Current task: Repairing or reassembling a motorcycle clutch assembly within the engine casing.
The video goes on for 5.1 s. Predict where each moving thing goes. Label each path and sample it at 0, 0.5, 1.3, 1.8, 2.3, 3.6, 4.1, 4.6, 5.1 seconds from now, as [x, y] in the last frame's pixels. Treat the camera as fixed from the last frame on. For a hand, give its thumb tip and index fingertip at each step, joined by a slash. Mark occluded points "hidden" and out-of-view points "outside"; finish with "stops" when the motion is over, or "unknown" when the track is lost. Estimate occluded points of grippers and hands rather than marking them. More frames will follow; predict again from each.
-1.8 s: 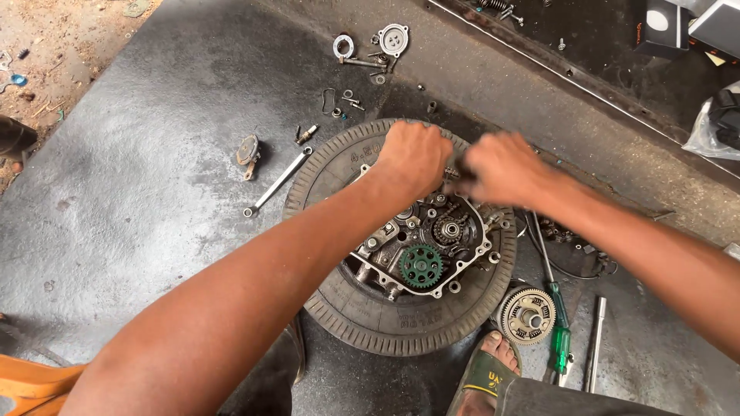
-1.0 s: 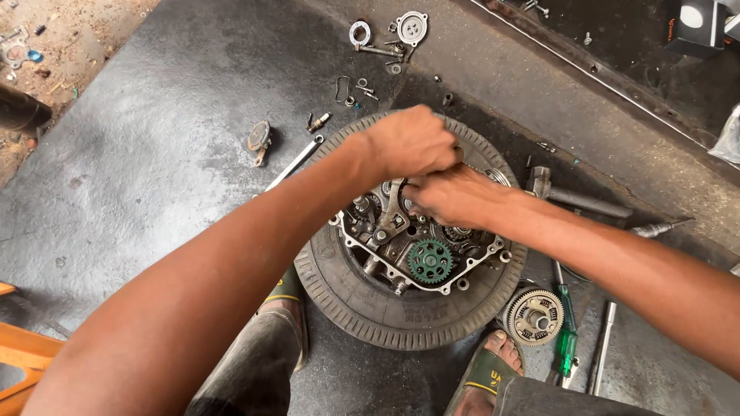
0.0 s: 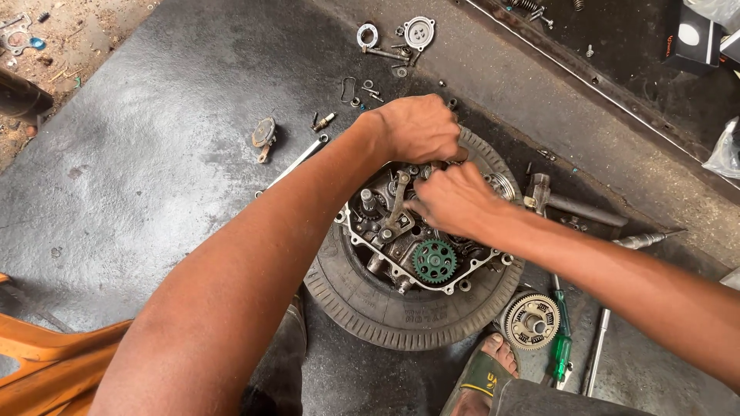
steel shaft with gear: [368, 202] [323, 197] [261, 189] [246, 231] stops
left hand: [444, 151]/[434, 148] [379, 216]/[375, 201] [239, 187]/[221, 203] [280, 166]/[285, 151] [426, 151]/[436, 150] [434, 167]/[420, 152] [420, 166]/[412, 165] [419, 219]/[406, 192] [399, 208]/[399, 197]
right hand: [410, 204]/[440, 203] [415, 210]/[426, 198] [407, 205]/[430, 197] [437, 207]/[418, 195] [419, 211]/[410, 191] [419, 213]/[414, 196] [430, 214]/[435, 188] [420, 164]/[432, 148] [419, 167]/[434, 163]

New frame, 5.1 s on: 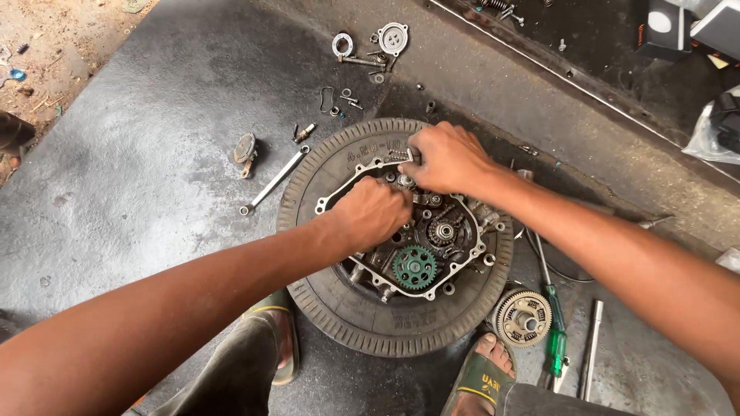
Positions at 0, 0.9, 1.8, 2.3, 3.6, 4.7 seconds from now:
left hand: [388, 211]/[387, 200] [419, 218]/[382, 217] [392, 211]/[377, 216] [411, 215]/[382, 213] [411, 209]/[385, 210] [391, 202]/[380, 199]
right hand: [404, 169]/[419, 164] [397, 170]/[418, 162] [393, 153]/[424, 173] [410, 179]/[400, 147] [403, 161]/[426, 163] [403, 150]/[422, 171]

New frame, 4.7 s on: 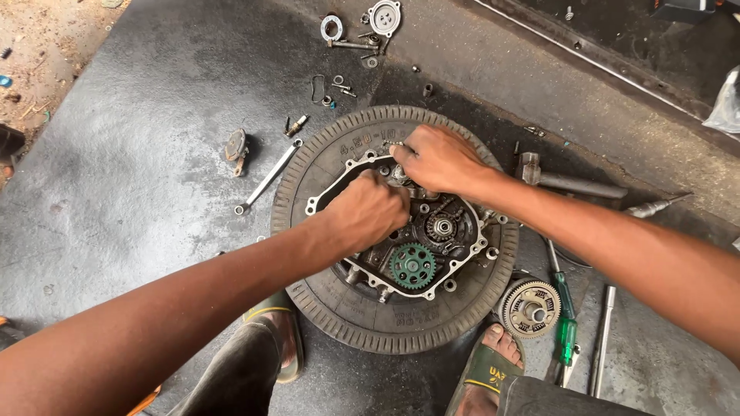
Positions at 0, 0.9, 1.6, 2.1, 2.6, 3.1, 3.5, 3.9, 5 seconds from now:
left hand: [385, 203]/[374, 200] [392, 211]/[392, 199] [386, 213]/[375, 218] [390, 210]/[391, 199] [408, 224]/[374, 215] [395, 209]/[380, 195] [376, 213]/[381, 201] [381, 207]/[382, 198] [389, 208]/[386, 185]
right hand: [395, 148]/[416, 169] [397, 164]/[429, 168] [394, 166]/[424, 169] [397, 165]/[429, 169] [393, 159]/[422, 171] [396, 165]/[425, 171] [396, 167]/[425, 173] [403, 172]/[401, 155] [398, 166]/[422, 158]

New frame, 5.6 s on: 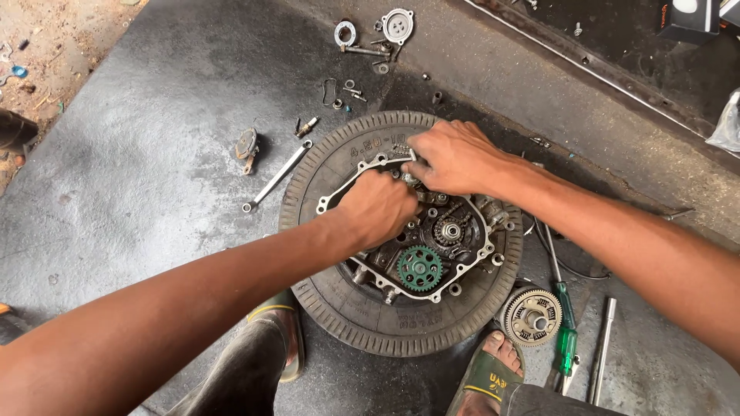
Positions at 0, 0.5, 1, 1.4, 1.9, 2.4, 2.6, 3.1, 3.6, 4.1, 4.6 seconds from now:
small metal clutch lever on pivot: [412, 162] [409, 164] [408, 161] [412, 164] [413, 159] [407, 160] [408, 156] [410, 153] [410, 167] [409, 178] hidden
left hand: [403, 210]/[386, 214] [417, 223]/[379, 216] [408, 217]/[392, 200] [413, 221]/[390, 203] [407, 216]/[386, 199] [409, 218]/[392, 199] [396, 205]/[398, 189] [411, 193]/[397, 172] [381, 148]/[436, 105] [405, 160]/[400, 159] [401, 154]/[396, 155]
right hand: [409, 170]/[426, 164] [406, 166]/[425, 161] [406, 159]/[429, 171] [412, 176]/[407, 151] [412, 167]/[442, 162] [407, 171]/[421, 158] [405, 168]/[406, 142] [418, 165]/[416, 156] [430, 168]/[442, 150] [390, 228]/[427, 218] [437, 210]/[411, 200]

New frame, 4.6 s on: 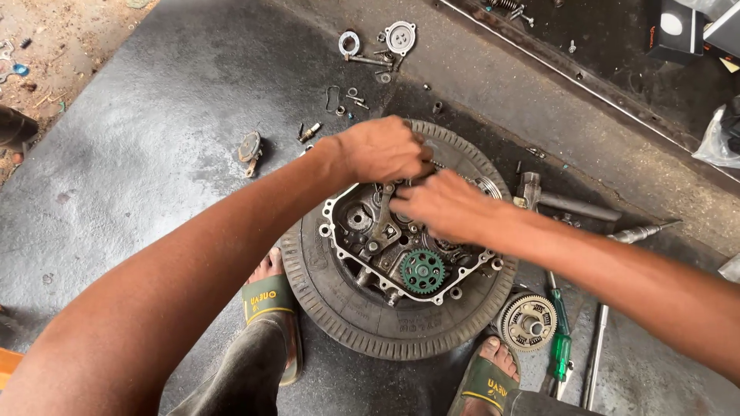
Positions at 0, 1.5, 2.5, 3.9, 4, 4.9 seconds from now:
left hand: [401, 159]/[396, 160] [411, 159]/[409, 159] [403, 163]/[412, 168] [407, 165]/[405, 163] [408, 172]/[408, 167] [405, 175]/[415, 168]
right hand: [435, 214]/[410, 203] [425, 212]/[418, 209] [430, 216]/[410, 207] [409, 221]/[429, 214] [426, 212]/[427, 211] [432, 214]/[426, 215]

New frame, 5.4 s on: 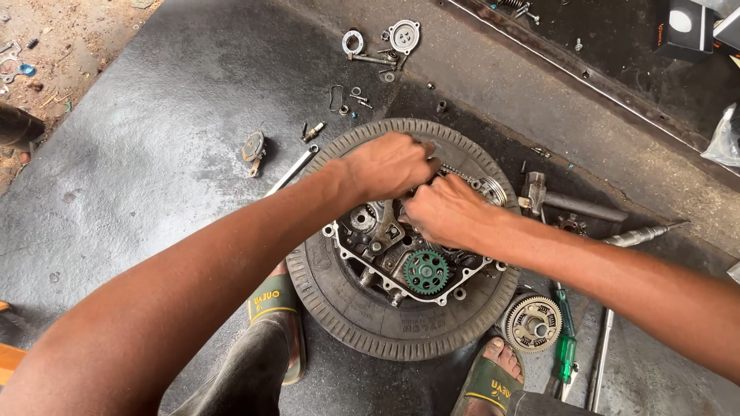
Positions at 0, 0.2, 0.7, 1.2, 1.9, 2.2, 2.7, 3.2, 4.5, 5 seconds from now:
open engine casing with green gear: [416, 231] [416, 231] [416, 231] [416, 231] [416, 231] [413, 229] [418, 235] [417, 258] [411, 264] [411, 264]
small metal clutch lever on pivot: hidden hidden hidden [413, 192] [415, 212] [407, 239] [407, 239] [407, 239] hidden hidden
left hand: [411, 168]/[420, 164] [420, 179]/[433, 169] [412, 183]/[425, 170] [416, 161]/[412, 161] [411, 175]/[416, 170] [385, 181]/[383, 155] [381, 194]/[377, 164] [370, 228]/[362, 209] [401, 210]/[392, 211] [400, 212]/[385, 211]
right hand: [415, 219]/[432, 212] [436, 212]/[421, 213] [441, 215]/[432, 212] [461, 205]/[454, 193] [410, 223]/[408, 205] [403, 219]/[416, 205] [408, 224]/[416, 210] [395, 264]/[409, 237] [398, 253]/[413, 247] [403, 258]/[401, 240]

